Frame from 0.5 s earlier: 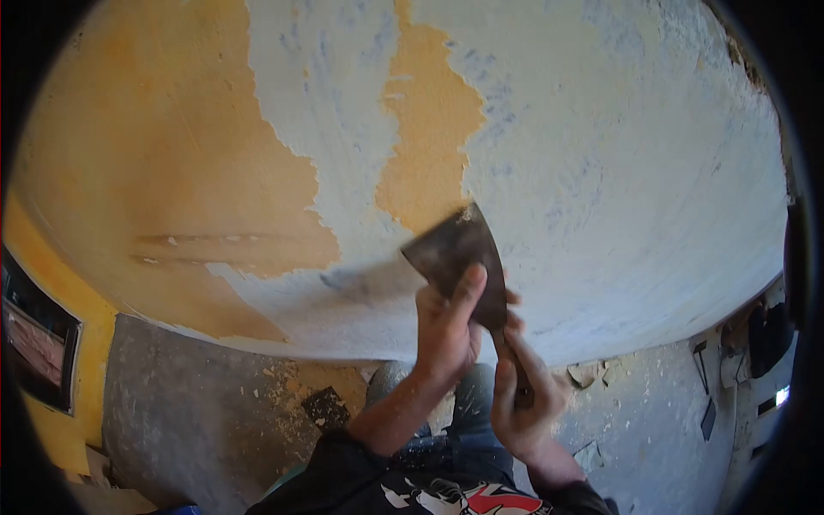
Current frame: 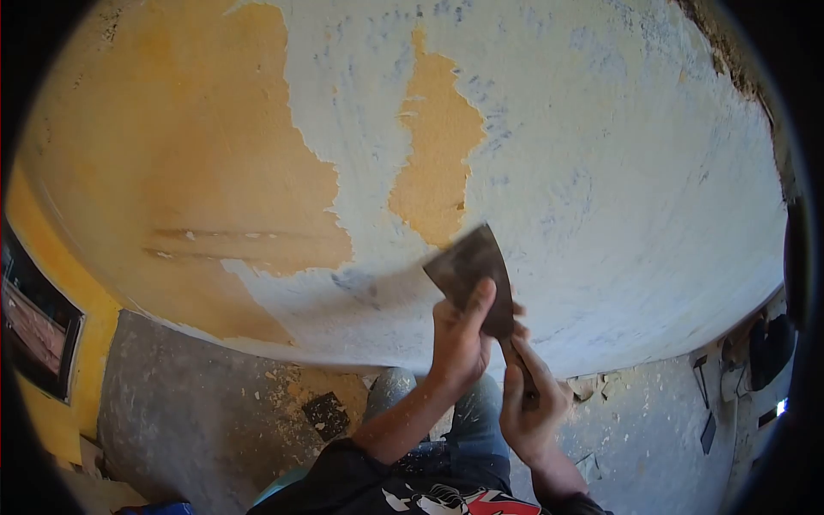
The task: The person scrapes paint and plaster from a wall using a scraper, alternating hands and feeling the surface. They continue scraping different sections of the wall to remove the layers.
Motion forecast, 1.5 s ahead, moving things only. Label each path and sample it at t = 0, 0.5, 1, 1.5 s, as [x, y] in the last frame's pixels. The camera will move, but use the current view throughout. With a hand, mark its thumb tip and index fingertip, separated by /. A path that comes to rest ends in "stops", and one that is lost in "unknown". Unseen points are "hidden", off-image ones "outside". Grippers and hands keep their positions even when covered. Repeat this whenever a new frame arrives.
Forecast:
wide metal scraper with wooden handle: [489, 306] [475, 310] [473, 308] [473, 299]
left hand: [479, 272]/[497, 270] [466, 280]/[485, 283] [461, 282]/[481, 287] [464, 267]/[483, 274]
right hand: [510, 362]/[517, 329] [495, 364]/[503, 331] [493, 371]/[497, 341] [495, 366]/[502, 333]

